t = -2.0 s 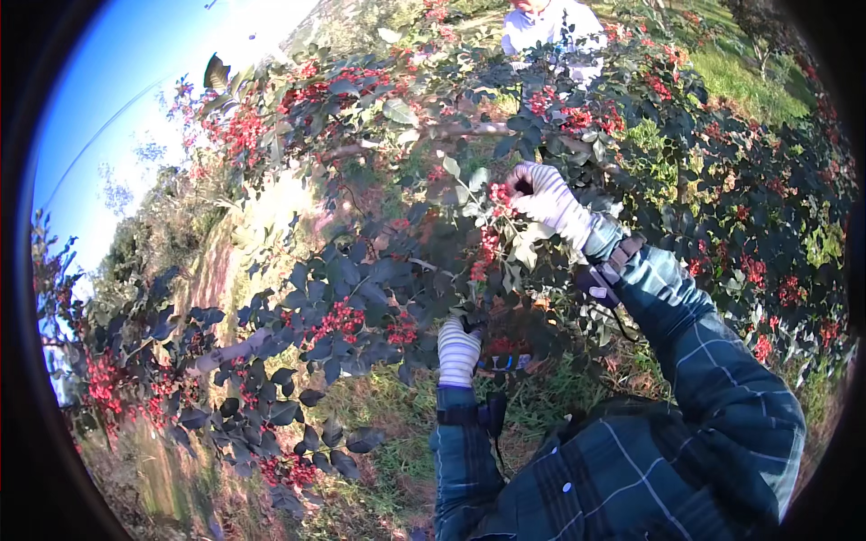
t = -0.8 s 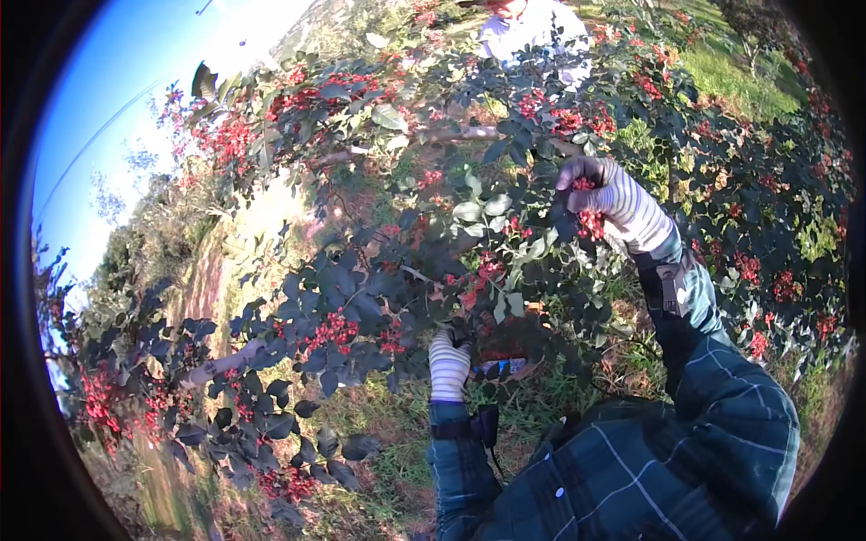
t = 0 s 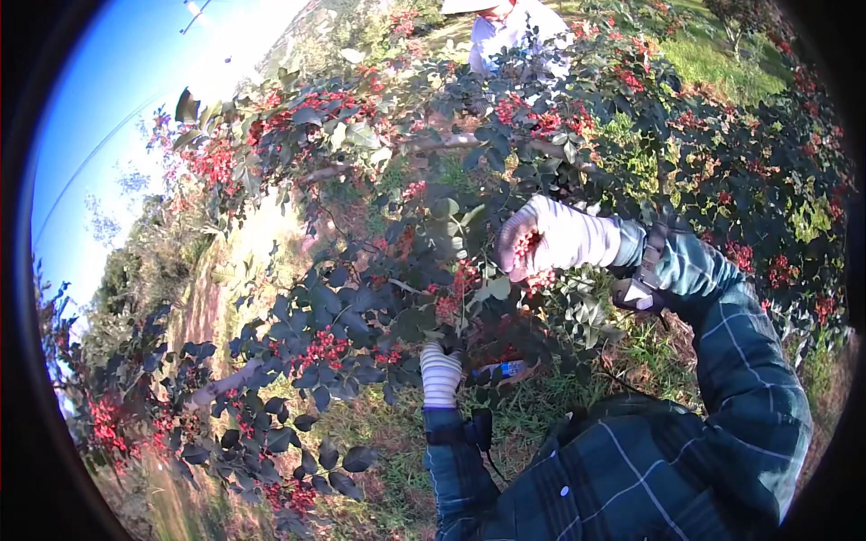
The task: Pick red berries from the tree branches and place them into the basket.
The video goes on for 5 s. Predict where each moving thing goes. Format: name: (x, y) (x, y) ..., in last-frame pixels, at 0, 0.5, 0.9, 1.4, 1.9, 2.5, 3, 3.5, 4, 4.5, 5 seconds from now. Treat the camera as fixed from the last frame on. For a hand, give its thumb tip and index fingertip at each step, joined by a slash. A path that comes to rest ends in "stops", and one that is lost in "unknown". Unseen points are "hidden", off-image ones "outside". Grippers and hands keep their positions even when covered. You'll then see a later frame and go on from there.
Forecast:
leafy berry branch: (409, 287) (404, 285) (404, 289) (410, 291) (410, 290) (407, 290) (411, 292) (407, 290) (407, 299) (400, 304) (399, 305)
bunch of red berries: (526, 252) (527, 346) hidden hidden hidden hidden hidden hidden hidden hidden hidden
bunch of red berries: (456, 289) (456, 289) (456, 289) (456, 289) (467, 289) (473, 280) (474, 277) (511, 293) hidden hidden hidden
left hand: (459, 347)/(449, 343) (444, 355)/(442, 340) (458, 349)/(448, 333) (459, 347)/(448, 337) (460, 347)/(449, 339) (463, 347)/(449, 332) (462, 348)/(451, 334) (461, 348)/(450, 334) (454, 353)/(446, 340) (449, 359)/(438, 347) (450, 365)/(439, 350)
right hand: (517, 275)/(512, 264) (518, 332)/(516, 331) (527, 365)/(511, 359) (482, 288)/(482, 276) (481, 281)/(477, 271) (478, 273)/(472, 266) (475, 278)/(472, 270) (507, 303)/(507, 311) (513, 302)/(502, 290) (481, 293)/(468, 290) (473, 290)/(458, 291)

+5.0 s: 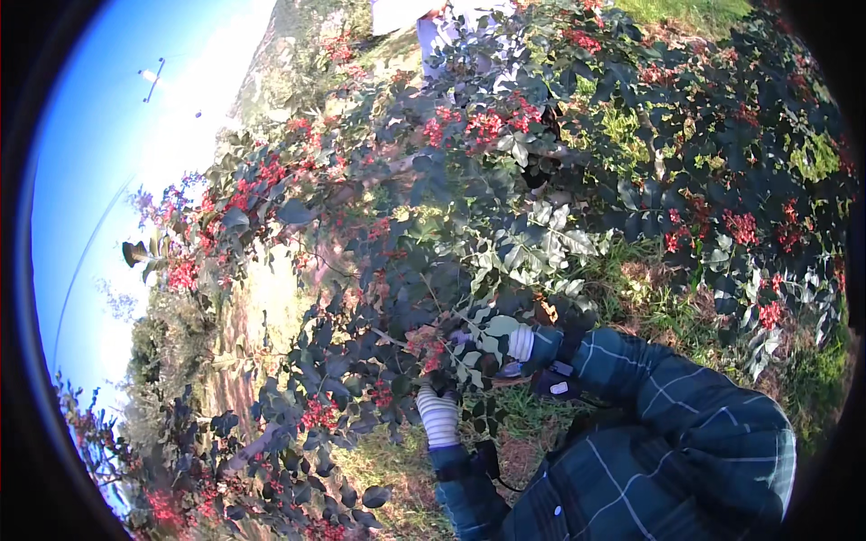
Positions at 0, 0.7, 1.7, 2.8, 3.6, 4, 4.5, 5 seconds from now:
leafy berry branch: (390, 338) (391, 332) (397, 322) (409, 311) (396, 320) (399, 323) (405, 318) (401, 316)
bunch of red berries: (426, 346) (432, 338) (429, 411) hidden hidden hidden hidden hidden
left hand: (451, 385)/(438, 373) (453, 379)/(438, 365) (459, 361)/(443, 350) (468, 349)/(453, 343) (458, 371)/(442, 360) (458, 371)/(443, 357) (463, 361)/(445, 351) (464, 364)/(449, 359)
right hand: (452, 315)/(441, 316) (470, 325)/(460, 312) (460, 370)/(455, 370) (431, 308)/(437, 304) (514, 369)/(511, 369) (515, 393)/(512, 394) (432, 312)/(430, 295) (430, 316)/(432, 297)

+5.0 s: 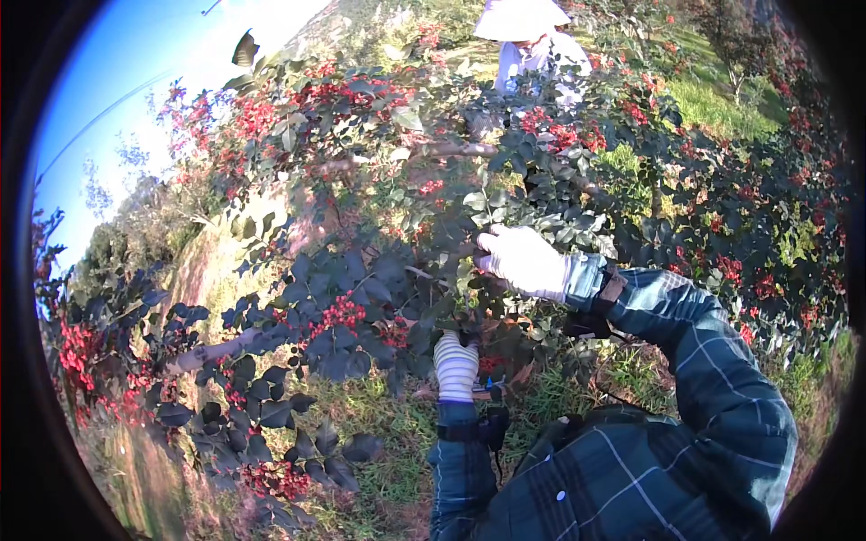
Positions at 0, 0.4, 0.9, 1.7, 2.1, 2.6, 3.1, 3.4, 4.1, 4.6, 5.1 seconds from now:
right hand: (484, 261)/(488, 248) (483, 265)/(488, 252) (488, 266)/(482, 249) (487, 275)/(479, 264) (507, 279)/(498, 266) (474, 287)/(497, 270) (467, 286)/(489, 273) (476, 276)/(491, 273) (483, 294)/(482, 276) (511, 336)/(507, 334) (499, 352)/(497, 353)

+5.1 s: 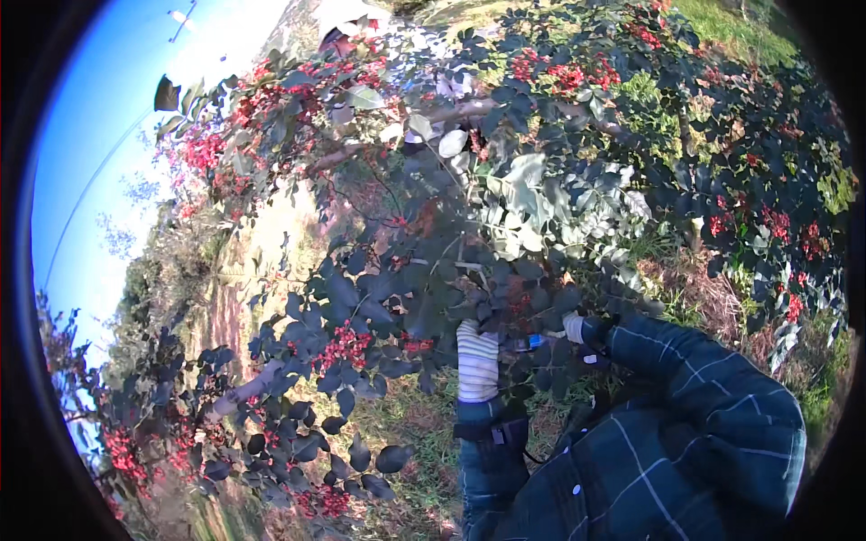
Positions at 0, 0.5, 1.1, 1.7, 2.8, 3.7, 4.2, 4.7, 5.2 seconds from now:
leafy berry branch: (444, 264) (432, 203) (432, 203) (434, 239) stops
left hand: (497, 321)/(485, 307) (510, 361)/(507, 352) (403, 277)/(394, 270) (392, 282)/(389, 280) (394, 278)/(388, 258) (370, 257)/(371, 245) (385, 273)/(383, 262) (388, 276)/(385, 267) (382, 262)/(384, 258)
right hand: (533, 316)/(532, 316) (558, 367)/(550, 362) (488, 292)/(470, 276) (479, 242)/(463, 222) (498, 270)/(480, 258) (492, 277)/(492, 266) (500, 277)/(476, 263) (498, 284)/(476, 263) (496, 274)/(478, 264)

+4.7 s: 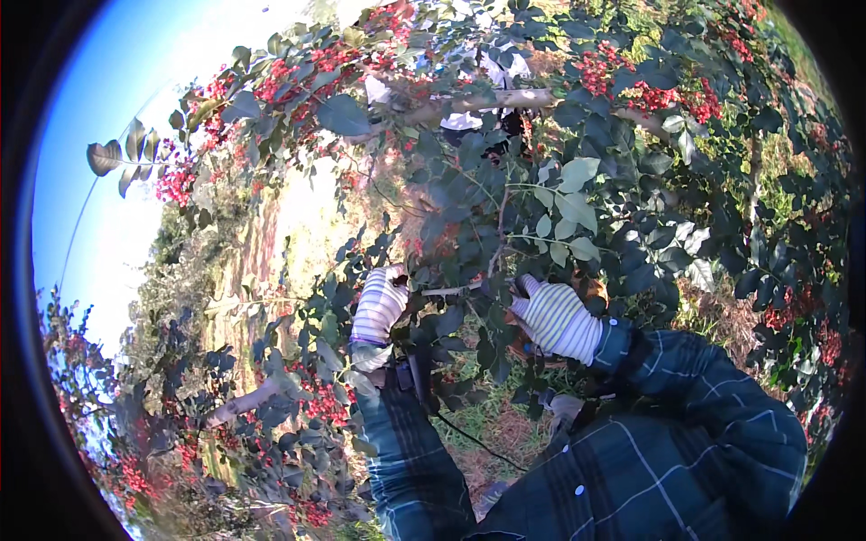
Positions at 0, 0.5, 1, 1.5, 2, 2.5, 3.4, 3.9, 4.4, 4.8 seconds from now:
leafy berry branch: (448, 291) (448, 290) (447, 289) (447, 289) (446, 289) (447, 289) (447, 289) (448, 288) (451, 288) (442, 256)
bunch of red berries: hidden hidden hidden hidden hidden (378, 306) (399, 262) (399, 256) (453, 334) (503, 401)
left hand: (405, 284)/(402, 273) (397, 273)/(401, 267) (400, 299)/(394, 293) (405, 293)/(400, 299) (414, 304)/(406, 299) (373, 304)/(365, 286) (403, 256)/(391, 259) (416, 251)/(409, 253) (413, 246)/(403, 252) (484, 378)/(482, 363)
right hand: (521, 321)/(501, 294) (521, 311)/(503, 295) (520, 307)/(498, 288) (520, 309)/(502, 289) (524, 310)/(495, 287) (524, 310)/(495, 293) (515, 315)/(495, 295) (516, 315)/(497, 296) (524, 311)/(492, 292) (540, 277)/(506, 238)

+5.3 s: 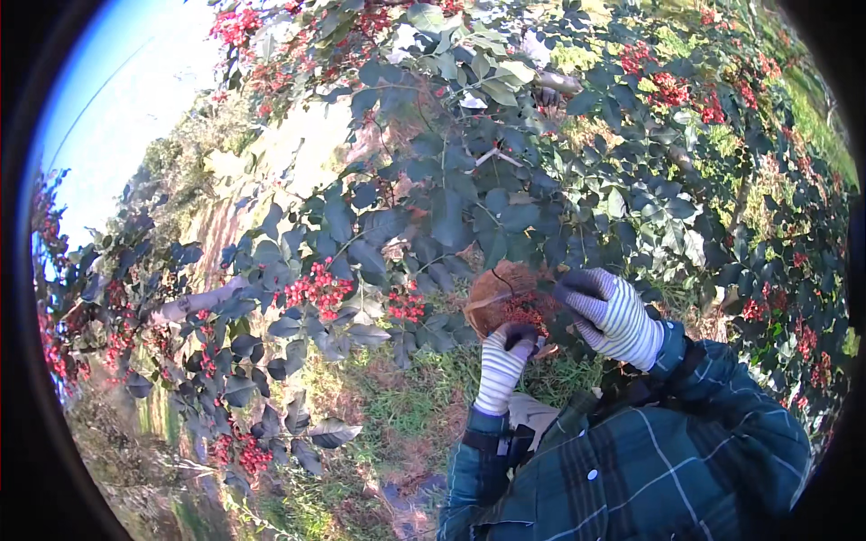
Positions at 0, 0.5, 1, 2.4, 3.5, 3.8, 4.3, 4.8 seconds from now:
bunch of red berries: (406, 303) (402, 306) (388, 325) (400, 325) (410, 352) (459, 359) hidden hidden
left hand: (526, 335)/(525, 328) (412, 308)/(402, 314) (381, 331)/(371, 325) (415, 303)/(407, 309) (405, 349)/(399, 341) (437, 348)/(441, 338) (403, 318)/(398, 311) (424, 318)/(433, 304)
right hand: (576, 314)/(559, 294) (547, 341)/(532, 328) (552, 341)/(535, 326) (565, 347)/(535, 328) (564, 350)/(534, 331) (559, 354)/(544, 340) stops

